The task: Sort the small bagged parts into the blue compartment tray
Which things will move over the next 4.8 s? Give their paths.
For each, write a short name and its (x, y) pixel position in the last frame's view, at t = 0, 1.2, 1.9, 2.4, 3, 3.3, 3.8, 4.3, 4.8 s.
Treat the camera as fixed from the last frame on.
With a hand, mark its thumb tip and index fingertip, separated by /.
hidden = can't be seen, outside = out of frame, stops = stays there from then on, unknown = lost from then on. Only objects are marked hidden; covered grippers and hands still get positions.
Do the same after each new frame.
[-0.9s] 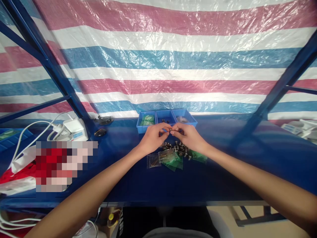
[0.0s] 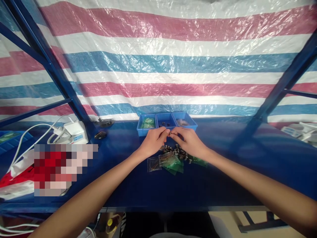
small black part: (169, 133) (167, 144) (168, 138) (169, 137) (169, 135) stops
left hand: (170, 131)/(168, 139) (166, 147)/(167, 149) (169, 138)/(166, 144) (170, 138)/(166, 143) (170, 136)/(170, 135) (168, 135)/(172, 134) (170, 134)/(170, 137) (168, 137)/(166, 138) (168, 135)/(169, 136)
right hand: (171, 134)/(173, 139) (170, 145)/(170, 149) (168, 141)/(170, 144) (171, 137)/(172, 143) (170, 138)/(172, 145) (169, 135)/(171, 143) (171, 133)/(171, 140) (171, 135)/(169, 136) (169, 135)/(170, 138)

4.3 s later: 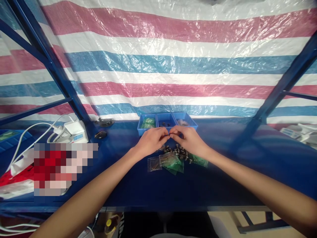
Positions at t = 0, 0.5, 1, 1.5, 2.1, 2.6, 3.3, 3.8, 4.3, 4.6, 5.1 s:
small black part: (169, 134) (170, 134) (171, 134) (171, 133) (169, 132) (171, 133) (171, 136) (170, 119) hidden hidden hidden
small clear parts bag: hidden hidden hidden hidden hidden hidden hidden (158, 143) (161, 143) (161, 144) (162, 135)
left hand: (169, 137)/(166, 138) (168, 135)/(170, 136) (172, 137)/(173, 136) (171, 133)/(171, 134) (168, 132)/(167, 136) (170, 135)/(168, 140) (170, 137)/(165, 135) (162, 142)/(159, 139) (161, 152)/(158, 146) (161, 152)/(157, 145) (165, 140)/(164, 134)
right hand: (171, 135)/(170, 136) (170, 135)/(170, 138) (171, 134)/(171, 138) (171, 134)/(171, 139) (170, 132)/(172, 139) (172, 130)/(172, 135) (172, 132)/(171, 136) (172, 119)/(170, 118) (165, 144)/(164, 146) (165, 146)/(166, 150) (168, 141)/(160, 136)

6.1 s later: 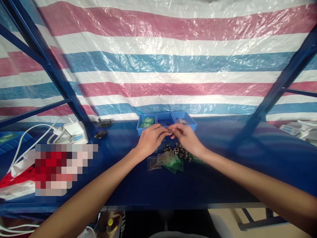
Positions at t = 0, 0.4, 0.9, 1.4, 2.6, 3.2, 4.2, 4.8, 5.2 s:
small clear parts bag: (168, 133) (165, 134) (166, 133) (168, 132) (168, 124) (181, 121) (181, 121) (181, 121) hidden
small clear parts bag: hidden hidden hidden hidden (160, 139) (160, 139) (164, 136) (166, 132) (166, 128)
left hand: (168, 133)/(169, 133) (165, 132)/(161, 136) (168, 133)/(163, 136) (165, 130)/(166, 133) (164, 129)/(165, 121) (159, 132)/(160, 132) (160, 137)/(160, 138) (164, 135)/(167, 129) (163, 129)/(167, 129)
right hand: (170, 128)/(169, 132) (167, 131)/(167, 132) (170, 131)/(168, 131) (171, 129)/(170, 132) (173, 124)/(171, 126) (181, 122)/(177, 123) (169, 139)/(164, 138) (168, 131)/(170, 135) (171, 125)/(168, 132)

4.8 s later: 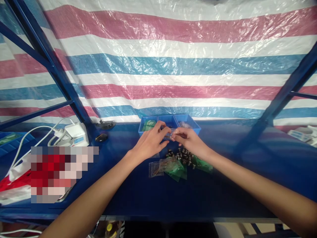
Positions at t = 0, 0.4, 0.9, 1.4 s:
left hand: (167, 140)/(170, 133) (167, 134)/(170, 133) (166, 132)/(166, 137) (168, 138)/(170, 135)
right hand: (171, 135)/(173, 140) (175, 129)/(171, 137) (172, 135)/(171, 135) (173, 134)/(174, 132)

